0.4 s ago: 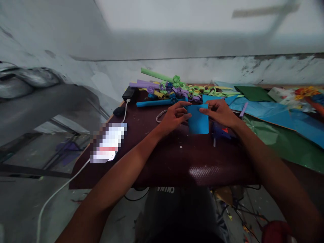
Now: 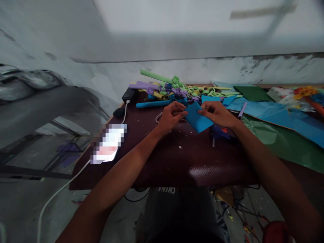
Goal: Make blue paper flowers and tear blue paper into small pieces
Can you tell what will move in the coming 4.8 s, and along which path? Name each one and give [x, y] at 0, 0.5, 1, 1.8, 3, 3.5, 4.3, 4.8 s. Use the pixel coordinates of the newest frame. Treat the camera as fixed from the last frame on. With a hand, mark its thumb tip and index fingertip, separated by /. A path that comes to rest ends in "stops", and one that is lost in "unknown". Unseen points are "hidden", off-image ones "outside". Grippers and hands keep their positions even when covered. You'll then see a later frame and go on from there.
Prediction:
left hand: [190, 112]/[185, 108] [193, 119]/[194, 110] [190, 116]/[191, 111] [121, 156]/[100, 144] [187, 121]/[187, 109] [187, 113]/[186, 110] unknown
right hand: [196, 112]/[204, 115] [195, 119]/[200, 119] [197, 115]/[196, 114] [200, 113]/[196, 111] [198, 114]/[194, 113] [198, 112]/[196, 110] [203, 111]/[198, 110] [203, 110]/[202, 110]

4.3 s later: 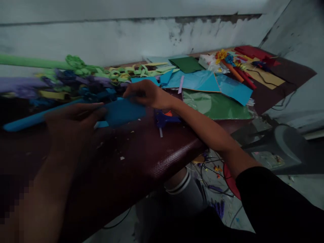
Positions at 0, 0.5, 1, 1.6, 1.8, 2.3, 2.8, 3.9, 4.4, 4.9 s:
blue paper sheet: [123, 112] [127, 110] [124, 110] [124, 109] [125, 110] [131, 117] [122, 108] [127, 116] [118, 107] [115, 100]
right hand: [133, 98]/[126, 100] [127, 98]/[130, 98] [130, 100]/[136, 96] [127, 100]/[134, 95] [129, 98]/[136, 97] [124, 112]/[135, 108] [117, 101]/[133, 99] [120, 111]/[141, 111] [119, 106]/[143, 103] [119, 106]/[142, 105]

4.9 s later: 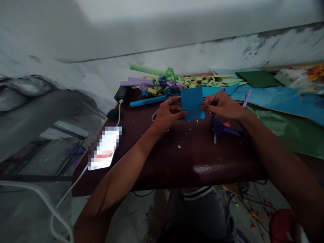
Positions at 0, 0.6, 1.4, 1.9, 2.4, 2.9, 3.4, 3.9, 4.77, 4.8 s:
blue paper sheet: [192, 104] [193, 105] [196, 107] [198, 118] [198, 122] [201, 126] [195, 117] stops
left hand: [190, 113]/[183, 99] [191, 115]/[183, 100] [188, 117]/[187, 112] [188, 119]/[190, 121] [194, 114]/[190, 116] [198, 116]/[193, 118] [189, 107]/[186, 111] [191, 109]/[187, 112] [191, 108]/[187, 112] [189, 106]/[186, 111]
right hand: [197, 109]/[211, 112] [198, 117]/[212, 117] [201, 103]/[217, 106] [196, 112]/[197, 107] [196, 113]/[199, 114] [193, 116]/[196, 116] [201, 109]/[208, 111] [198, 108]/[199, 107] [199, 110]/[201, 111] [200, 109]/[202, 110]

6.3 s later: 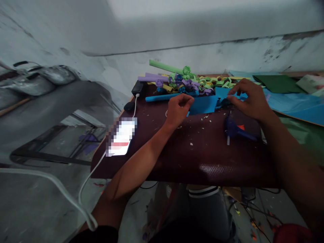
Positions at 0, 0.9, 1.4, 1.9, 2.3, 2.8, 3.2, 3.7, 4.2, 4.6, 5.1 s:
blue paper sheet: [204, 105] [207, 110] [210, 115] [210, 111] [210, 114] [204, 103] [205, 107] [205, 107] [202, 108] [208, 113] [201, 108]
left hand: [197, 98]/[194, 103] [203, 102]/[197, 106] [205, 104]/[200, 108] [207, 106]/[203, 108] [207, 106]/[203, 108] [200, 101]/[197, 102] [206, 103]/[202, 104] [202, 102]/[200, 100] [197, 97]/[193, 98] [206, 105]/[202, 103] [194, 95]/[189, 97]
right hand: [226, 98]/[229, 97] [219, 102]/[221, 101] [214, 107]/[216, 108] [217, 105]/[216, 101] [212, 108]/[213, 108] [220, 100]/[222, 98] [209, 108]/[212, 107] [211, 105]/[211, 99] [215, 105]/[218, 104] [208, 109]/[207, 103] [214, 106]/[216, 105]

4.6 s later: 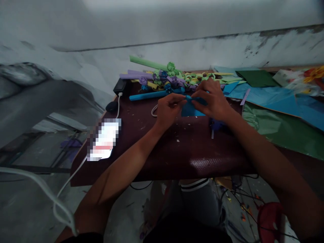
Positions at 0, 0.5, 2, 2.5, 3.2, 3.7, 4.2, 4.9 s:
blue paper sheet: [191, 108] [185, 104] [192, 108] [193, 101] [190, 102] [192, 110] [192, 113] [184, 102]
left hand: [188, 100]/[185, 99] [176, 91]/[173, 94] [188, 98]/[185, 100] [186, 96]/[184, 98] [180, 91]/[178, 96] [187, 97]/[183, 100] [191, 100]/[186, 103] [178, 93]/[173, 94]
right hand: [191, 105]/[190, 99] [197, 101]/[200, 100] [194, 102]/[196, 101] [198, 99]/[199, 93] [205, 93]/[206, 91] [195, 102]/[197, 103] [193, 103]/[193, 104] [192, 109]/[188, 106]

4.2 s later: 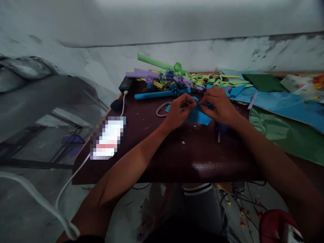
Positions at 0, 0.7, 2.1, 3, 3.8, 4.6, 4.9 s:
blue paper sheet: [199, 115] [191, 103] [200, 110] [203, 116] [203, 118] stops
left hand: [200, 102]/[193, 105] [185, 94]/[180, 95] [189, 102]/[191, 101] [199, 102]/[197, 104] [203, 104]/[198, 104] [205, 102]/[201, 105] [203, 102]/[202, 105]
right hand: [201, 105]/[200, 106] [199, 111]/[195, 108] [208, 100]/[210, 89] [204, 102]/[207, 105] [203, 107]/[208, 110] [202, 105]/[205, 107] [203, 105]/[204, 107]

